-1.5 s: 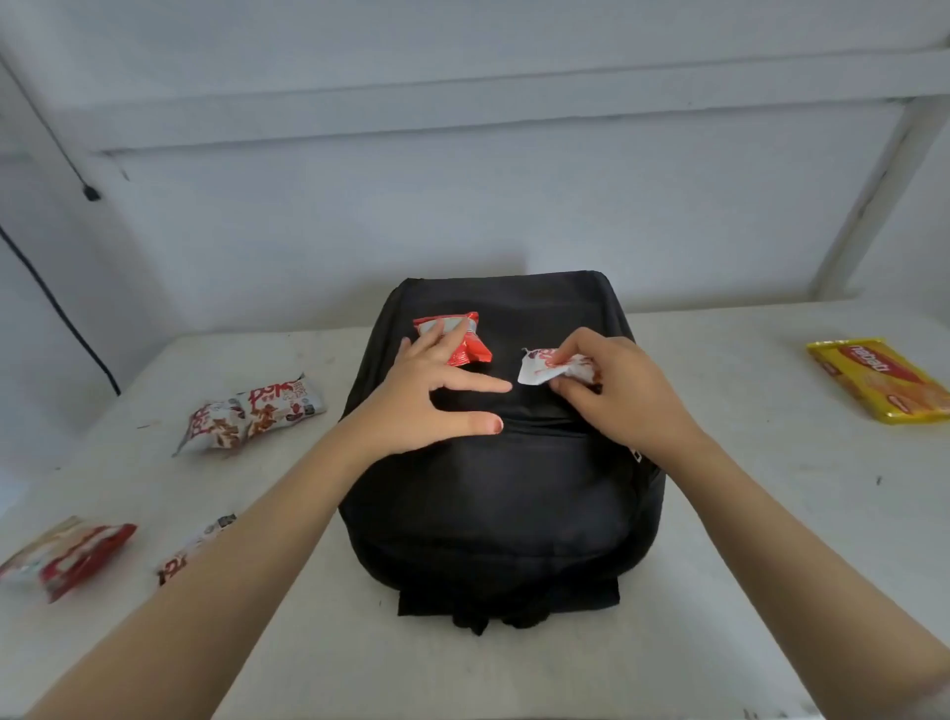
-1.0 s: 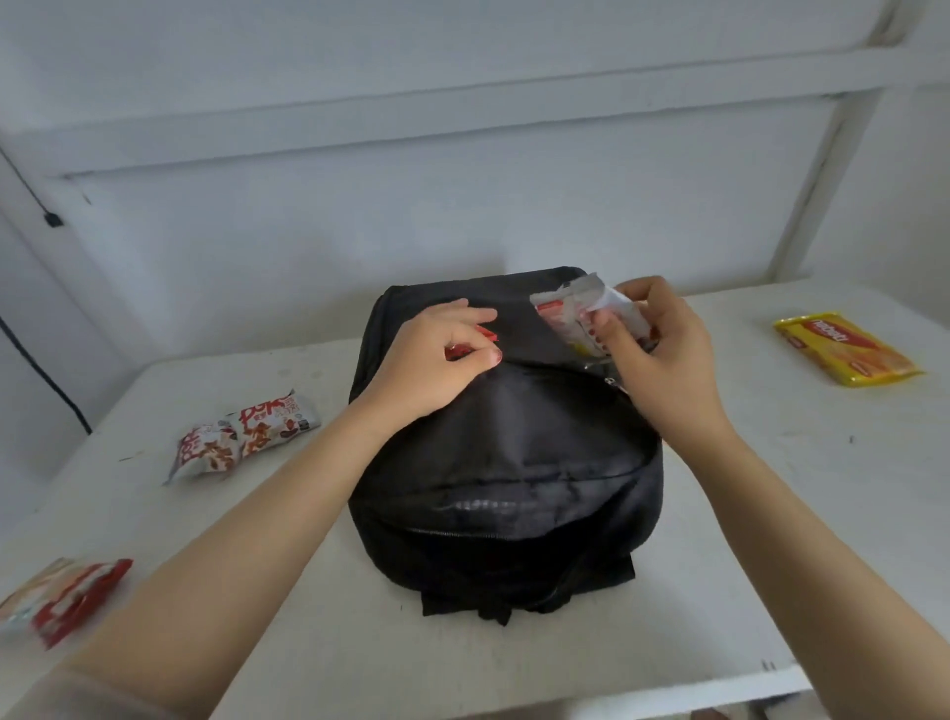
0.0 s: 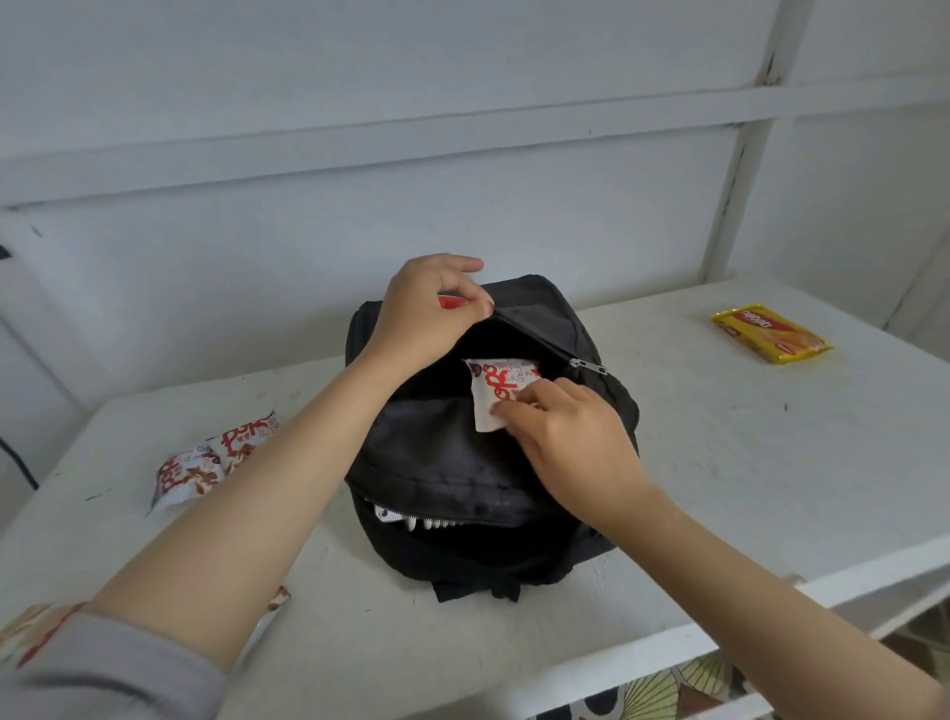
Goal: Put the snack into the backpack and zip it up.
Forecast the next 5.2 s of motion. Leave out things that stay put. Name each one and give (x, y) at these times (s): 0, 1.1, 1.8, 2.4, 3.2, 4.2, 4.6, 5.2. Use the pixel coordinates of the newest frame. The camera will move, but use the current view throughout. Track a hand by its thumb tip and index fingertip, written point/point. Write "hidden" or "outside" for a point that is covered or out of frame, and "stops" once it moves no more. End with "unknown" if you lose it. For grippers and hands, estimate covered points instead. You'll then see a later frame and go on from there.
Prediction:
white and red snack packet: (502, 390) (510, 357) hidden hidden hidden hidden hidden hidden
small red snack packet: (451, 303) (451, 303) (451, 303) (419, 337) (459, 395) hidden hidden hidden
left hand: (485, 301)/(493, 303) (484, 305)/(489, 312) (460, 386)/(463, 362) (407, 413)/(418, 401) (399, 316)/(406, 309) (400, 322)/(408, 318) (459, 349)/(493, 334) (743, 424)/(724, 406)
right hand: (513, 444)/(505, 417) (465, 377)/(471, 364) (475, 345)/(466, 372) (425, 341)/(425, 312) (466, 408)/(466, 363) (420, 362)/(427, 339) (543, 396)/(524, 405) (770, 379)/(768, 350)

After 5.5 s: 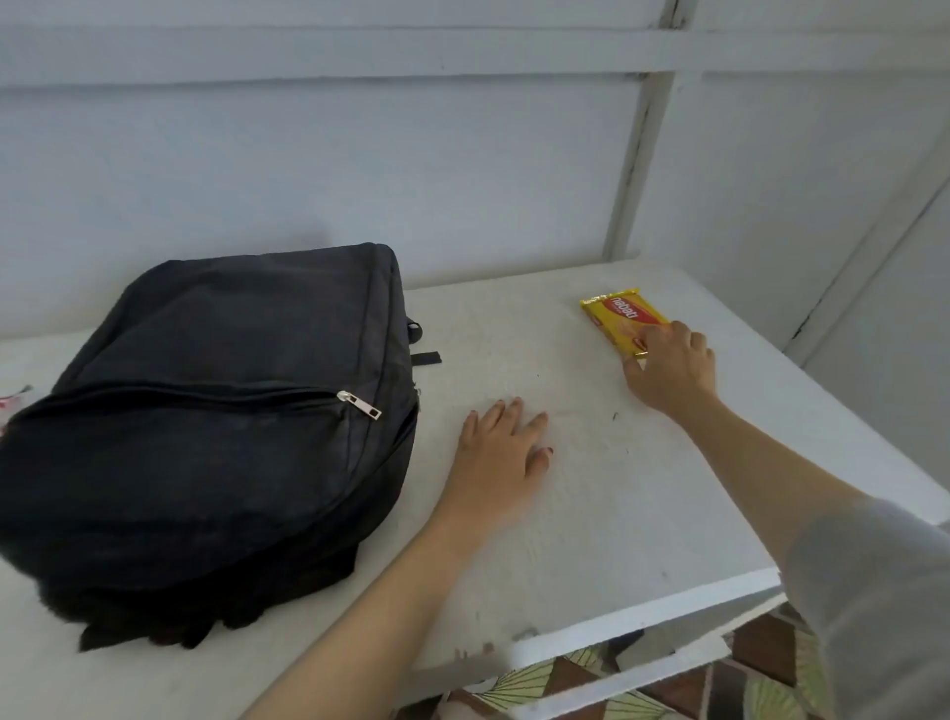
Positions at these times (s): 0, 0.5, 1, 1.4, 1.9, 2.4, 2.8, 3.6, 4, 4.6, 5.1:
black backpack: (215, 438) (215, 438) (215, 438) (221, 434) (180, 444) (169, 452) (147, 458) (120, 467) (110, 471) (64, 477) (64, 477)
yellow wafer pack: (628, 319) (616, 304) (432, 320) (231, 401) (186, 401) (196, 367) (172, 354) (206, 349) (227, 351) (177, 388) (177, 388)
left hand: (544, 440)/(545, 402) (543, 445)/(546, 411) (275, 381)/(292, 320) (175, 361)/(185, 339) (150, 273)/(154, 257) (142, 270)/(152, 257) (141, 275)/(146, 260) (139, 281)/(144, 266) (137, 287)/(149, 272) outside outside
right hand: (629, 356)/(645, 335) (618, 315)/(649, 332) (462, 342)/(473, 339) (266, 462)/(295, 414) (109, 441)/(230, 403) (153, 422)/(231, 409) (101, 396)/(207, 358) (155, 388)/(205, 355) (207, 393)/(240, 358) outside outside

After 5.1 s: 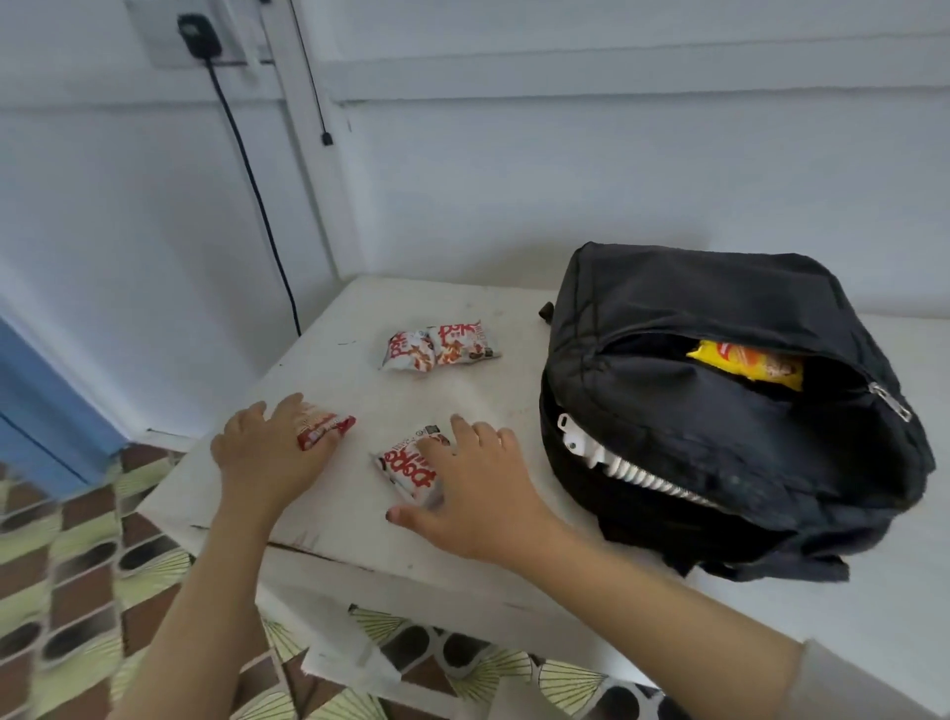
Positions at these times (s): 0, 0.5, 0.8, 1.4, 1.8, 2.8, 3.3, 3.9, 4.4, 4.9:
black backpack: (727, 408) (727, 408) (727, 408) (727, 408) (726, 404) (734, 414) (725, 412) (719, 415) (714, 415) (704, 413)
red and beige snack packet: (315, 426) (410, 367) (645, 248) (780, 288) (815, 263) (815, 263) (815, 263) (815, 263) (768, 276) (829, 301)
white and red snack packet: (413, 465) (461, 425) (645, 325) (737, 379) (734, 380) (662, 324) (642, 309) (642, 309) (674, 333) (674, 333)
left hand: (334, 426)/(296, 399) (408, 356)/(399, 350) (630, 230)/(611, 214) (703, 307)/(699, 296) (666, 314)/(676, 315) (660, 270)/(672, 267) (658, 272)/(672, 269) (656, 274)/(669, 267) (657, 286)/(667, 278) (660, 302)/(673, 298)
right hand: (392, 502)/(421, 437) (486, 449)/(491, 433) (674, 353)/(682, 309) (760, 394)/(767, 364) (767, 396)/(769, 368) (691, 339)/(671, 317) (658, 320)/(633, 313) (653, 326)/(639, 317) (733, 248)/(742, 225) (757, 311)/(770, 269)

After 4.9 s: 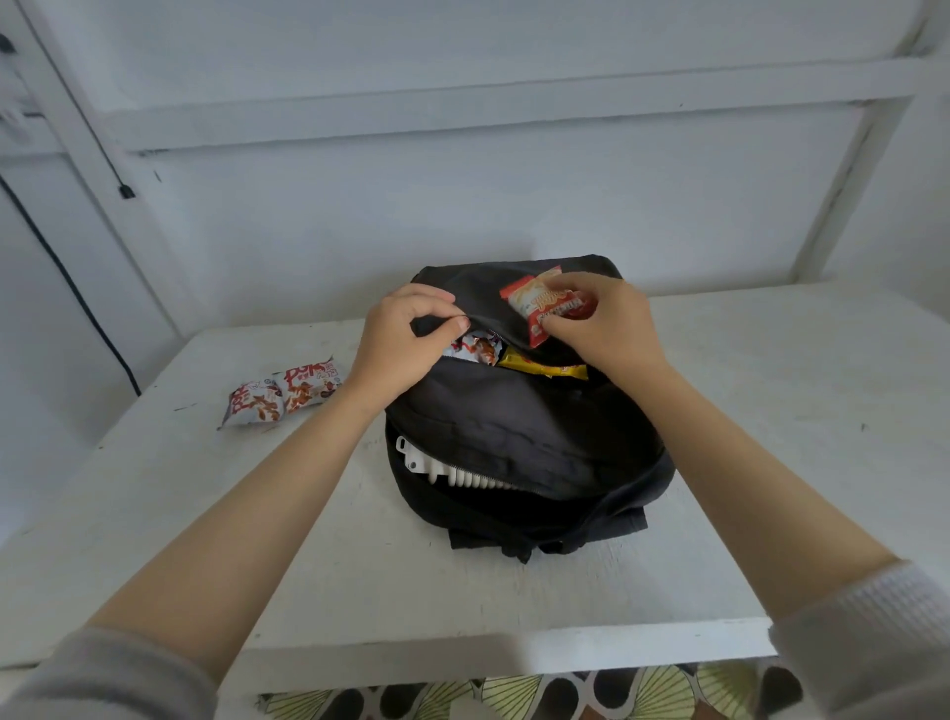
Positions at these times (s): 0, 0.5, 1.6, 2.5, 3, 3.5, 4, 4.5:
black backpack: (527, 408) (523, 411) (527, 407) (500, 374) stops
red and beige snack packet: (545, 303) (547, 364) (459, 321) hidden hidden hidden hidden hidden
white and red snack packet: (254, 402) (254, 402) (254, 402) (245, 397) (241, 400) (245, 318) (438, 276) (475, 292)
white and red snack packet: (310, 383) (310, 383) (310, 383) (287, 382) (289, 391) (285, 303) (529, 280) (554, 329)
left hand: (461, 317)/(470, 312) (488, 316)/(496, 311) (474, 276)/(482, 274) (261, 410)/(257, 391) (259, 429)/(246, 414) (259, 340)/(254, 339) (451, 300)/(444, 297) (496, 353)/(490, 310)
right hand: (542, 312)/(548, 275) (553, 376)/(557, 337) (477, 330)/(470, 316) (317, 379)/(311, 371) (314, 383)/(301, 377) (323, 307)/(313, 310) (557, 285)/(547, 264) (565, 352)/(558, 325)

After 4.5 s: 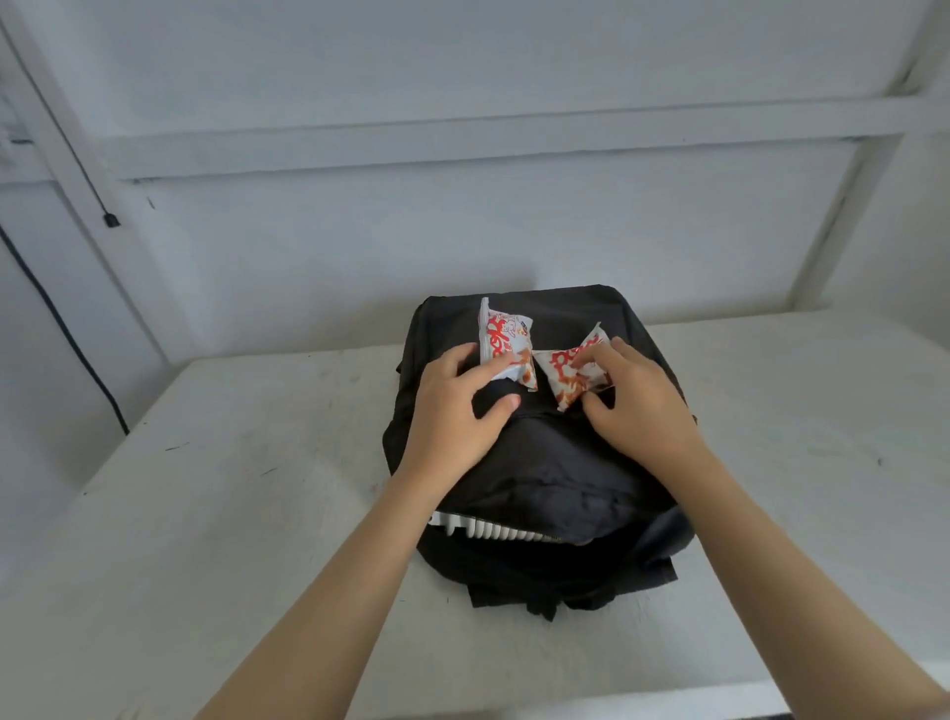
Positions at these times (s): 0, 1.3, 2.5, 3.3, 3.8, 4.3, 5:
black backpack: (537, 450) (550, 458) (536, 465) (525, 462) (523, 465) (539, 460) (533, 461)
white and red snack packet: (506, 343) (534, 337) (534, 337) (534, 337) (488, 357) (566, 333) (565, 396)
white and red snack packet: (574, 370) (613, 393) (537, 383) (535, 409) (535, 409) hidden hidden
left hand: (514, 394)/(508, 349) (550, 322)/(557, 306) (548, 322)/(553, 307) (534, 377)/(551, 354) (483, 406)/(486, 371) (546, 395)/(556, 362) (566, 298)/(569, 280)
right hand: (585, 392)/(576, 364) (630, 414)/(633, 392) (530, 409)/(527, 391) (592, 373)/(574, 392) (511, 360)/(509, 311) (609, 338)/(604, 315) (584, 412)/(576, 413)

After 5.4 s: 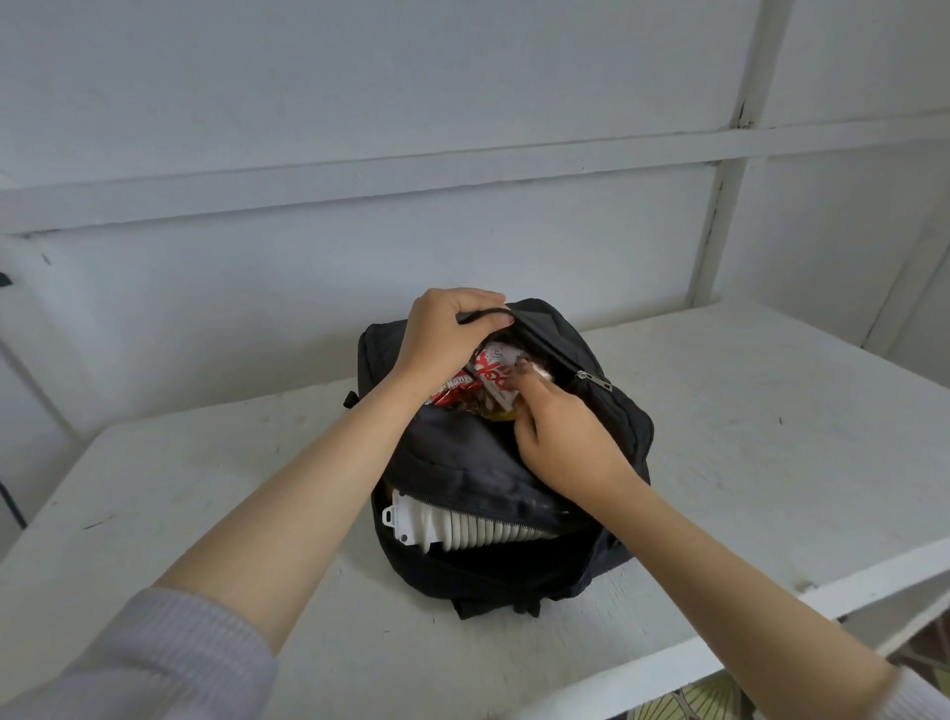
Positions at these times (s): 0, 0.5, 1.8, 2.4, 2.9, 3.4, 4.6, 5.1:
black backpack: (500, 453) (500, 454) (502, 456) (513, 452) (518, 440) (526, 439) stops
white and red snack packet: (502, 373) (504, 375) (523, 411) stops
left hand: (503, 312)/(505, 297) (500, 321)/(504, 307) (489, 407)/(504, 392) (515, 434)/(535, 390) (607, 384)/(583, 427) (594, 392)/(590, 405) (523, 421)/(498, 355) (500, 412)/(516, 363)
right hand: (516, 403)/(505, 378) (512, 407)/(497, 385) (612, 401)/(606, 396) (614, 395)/(621, 406) (630, 413)/(605, 405) (602, 414)/(588, 385) (553, 406)/(550, 400) (551, 405)/(548, 397)

